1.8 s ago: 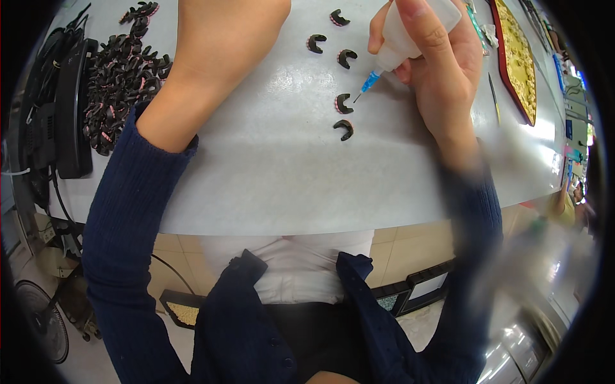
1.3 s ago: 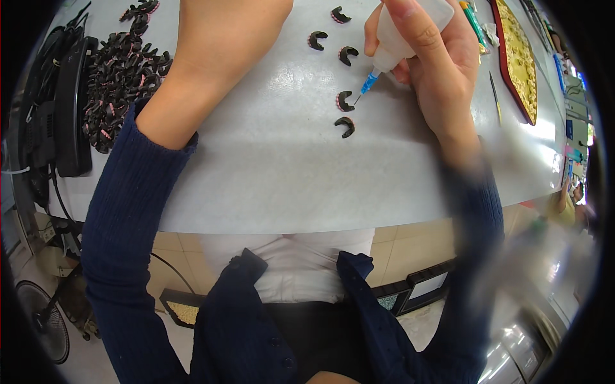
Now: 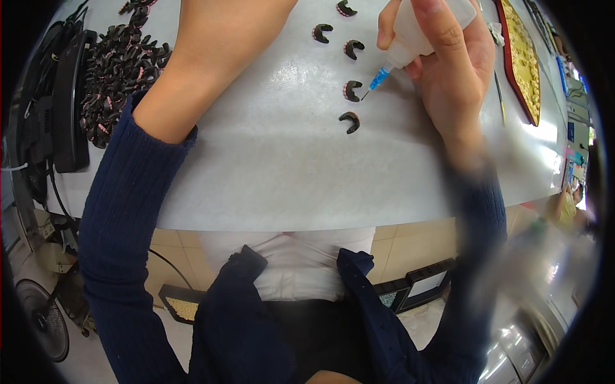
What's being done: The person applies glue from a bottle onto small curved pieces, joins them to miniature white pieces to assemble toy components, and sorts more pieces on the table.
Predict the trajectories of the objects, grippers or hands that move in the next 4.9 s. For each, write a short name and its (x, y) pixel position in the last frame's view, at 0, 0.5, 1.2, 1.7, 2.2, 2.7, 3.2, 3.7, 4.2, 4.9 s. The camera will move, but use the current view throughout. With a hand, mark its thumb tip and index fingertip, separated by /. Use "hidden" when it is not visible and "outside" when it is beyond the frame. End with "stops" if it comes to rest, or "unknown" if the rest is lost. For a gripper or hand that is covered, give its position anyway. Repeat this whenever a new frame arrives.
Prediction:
glue bottle with blue needle tip: (419, 27) (400, 43) (402, 47) (392, 52) (465, 13) (477, 7) (460, 7) stops
left hand: outside outside outside outside outside (340, 58)/(335, 5) (318, 40)/(313, 13) (325, 39)/(317, 13) (349, 43)/(342, 19) (347, 40)/(341, 17)
right hand: outside (383, 0)/(391, 7) (393, 7)/(398, 11) (370, 17)/(385, 15) outside (444, 1)/outside (483, 22)/(503, 26) (495, 39)/(499, 46) (517, 43)/(518, 50) (498, 82)/(498, 81)

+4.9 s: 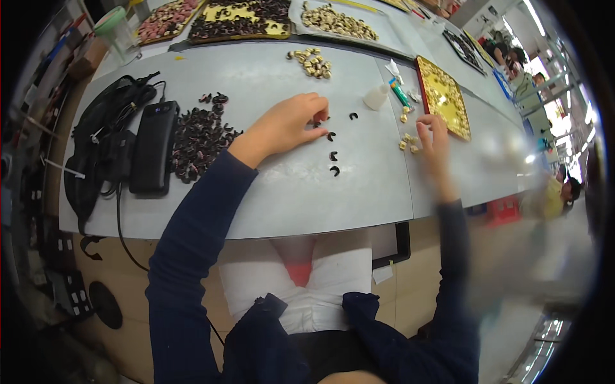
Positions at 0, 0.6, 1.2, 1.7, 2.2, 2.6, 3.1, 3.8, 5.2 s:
black curved piece: (326, 118) (331, 118) (330, 108) (334, 111) (336, 110) (335, 110) (342, 115) (335, 97) hidden
miniature white toy piece: hidden (384, 133) (347, 115) (343, 112) (343, 111) (341, 112) (346, 115) (338, 97) hidden
left hand: (323, 132)/(319, 119) (337, 127)/(330, 113) (333, 117)/(329, 103) (333, 121)/(328, 108) (342, 120)/(330, 109) (341, 120)/(330, 110) (342, 122)/(334, 111) (297, 100)/(291, 105) (307, 116)/(304, 104)
right hand: (417, 126)/(419, 125) (385, 138)/(386, 133) (352, 116)/(345, 102) (349, 119)/(348, 108) (349, 119)/(349, 109) (350, 119)/(350, 110) (354, 115)/(337, 105) (339, 100)/(330, 91) (347, 99)/(346, 90)

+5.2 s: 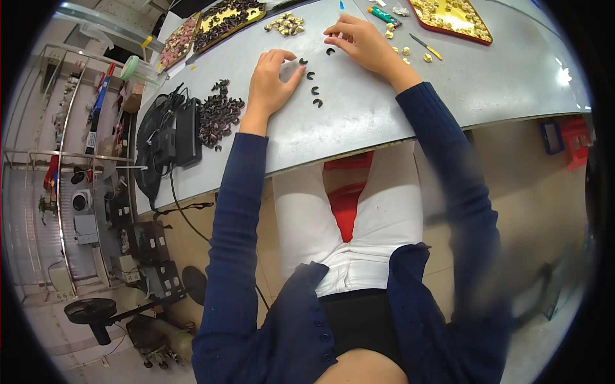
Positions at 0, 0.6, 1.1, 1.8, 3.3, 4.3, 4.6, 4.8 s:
black curved piece: (303, 61) (302, 59) (303, 62) (307, 54) (334, 43) (334, 52) stops
black curved piece: (309, 76) (309, 76) (309, 76) (309, 76) (309, 76) (311, 69) (316, 70) (326, 71)
miniature white toy piece: (406, 51) (408, 52) (410, 53) (329, 46) (338, 45) (336, 51) stops
miniature white toy piece: (389, 35) (389, 35) (389, 35) hidden hidden hidden (369, 33) (352, 47)
left hand: (301, 68)/(293, 60) (306, 64)/(296, 55) (308, 66)/(296, 57) (319, 67)/(289, 58) (311, 81)/(305, 59) (313, 76)/(299, 53) (319, 79)/(301, 55) (328, 81)/(307, 56)
right hand: (329, 40)/(327, 33) (351, 32)/(354, 26) (413, 56)/(411, 50) (335, 53)/(325, 46) (341, 50)/(337, 46) (386, 37)/(398, 32) (372, 35)/(367, 32) (354, 49)/(348, 43)

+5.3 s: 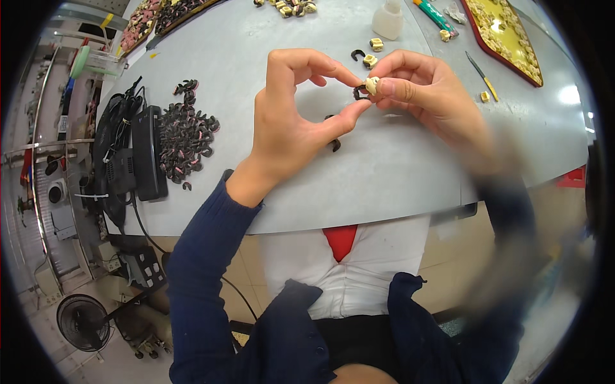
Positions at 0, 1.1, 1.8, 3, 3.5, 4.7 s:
black curved piece: (360, 92) (396, 65) (380, 55) stops
black curved piece: (330, 117) (330, 117) (332, 113) (356, 100) (363, 104) (409, 68)
miniature white toy piece: (372, 86) (398, 69) (382, 54) stops
miniature white toy piece: (445, 35) (445, 35) (445, 35) (380, 87) (372, 103) (412, 67)
left hand: (359, 105)/(328, 61) (329, 131)/(321, 90) (328, 120)/(325, 95) (346, 114)/(329, 75) (354, 119)/(331, 80) (322, 160)/(344, 135)
right hand: (380, 86)/(369, 79) (398, 78)/(386, 67) (445, 35)/(443, 24) (389, 90)/(373, 79) (379, 104)/(365, 94) (431, 42)/(431, 25)

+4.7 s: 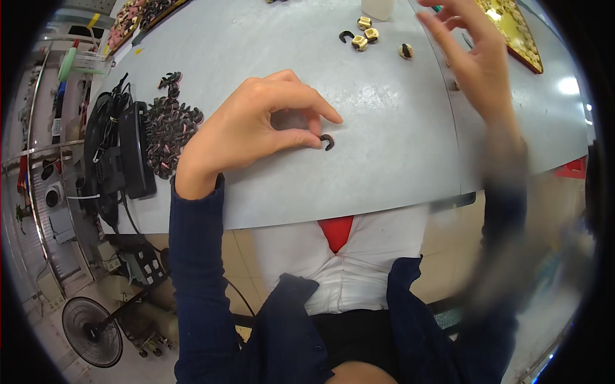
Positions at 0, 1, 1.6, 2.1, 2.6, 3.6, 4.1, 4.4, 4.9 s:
black curved piece: (328, 142) (341, 142) (341, 143) (325, 124) (321, 114) (349, 89) (372, 76) (420, 19) (409, 36)
miniature white toy piece: (456, 84) (457, 70) (456, 62) (450, 61) (452, 58) (363, 82) (382, 80) (424, 20) (413, 38)
miniature white toy piece: (449, 62) (449, 62) (449, 62) (449, 62) (449, 62) (449, 62) (449, 62) (449, 56) (448, 49)
left hand: (312, 148)/(334, 121) (332, 137)/(336, 118) (331, 140)/(338, 128) (334, 136)/(326, 126) (321, 127)/(319, 102) (341, 103)/(312, 58) (364, 103)/(333, 48) (334, 54)/(333, 28) (338, 43)/(341, 20)
right hand: (426, 20)/(425, 4) (450, 84)/(464, 66) (452, 69)/(461, 61) (446, 67)/(456, 59) (451, 64)/(447, 55) (370, 87)/(359, 74) (387, 83)/(359, 66) (419, 29)/(410, 14) (415, 37)/(411, 18)

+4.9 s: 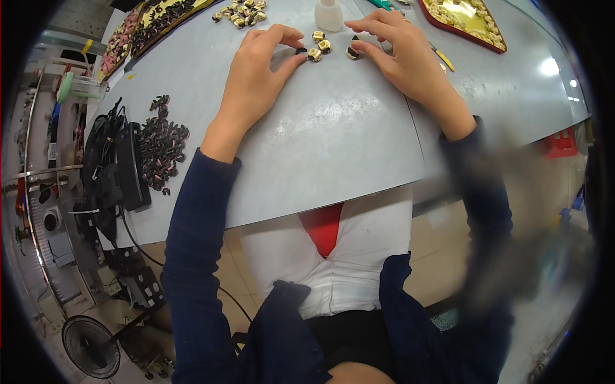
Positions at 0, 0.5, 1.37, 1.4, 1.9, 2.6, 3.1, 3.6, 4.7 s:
black curved piece: (357, 41) (364, 51) (364, 51) (364, 51) (364, 51) (364, 51) (364, 51) hidden hidden
black curved piece: (301, 51) (293, 56) (333, 70) (335, 69) (344, 71) (387, 21) hidden hidden hidden
miniature white toy piece: (399, 43) (402, 42) (359, 57) (360, 55) (357, 66) (392, 18) hidden hidden hidden
left hand: (300, 58)/(299, 37) (301, 63)/(288, 30) (341, 81)/(326, 58) (343, 80)/(328, 57) (347, 80)/(330, 57) (311, 53)/(298, 44) (299, 58)/(293, 48) (317, 68)/(308, 41) (347, 58)/(335, 52)
right hand: (364, 41)/(360, 24) (398, 48)/(395, 34) (359, 59)/(343, 49) (361, 57)/(345, 49) (361, 61)/(340, 60) (389, 20)/(378, 12) (362, 37)/(363, 34) (361, 48)/(361, 38) (384, 31)/(378, 27)

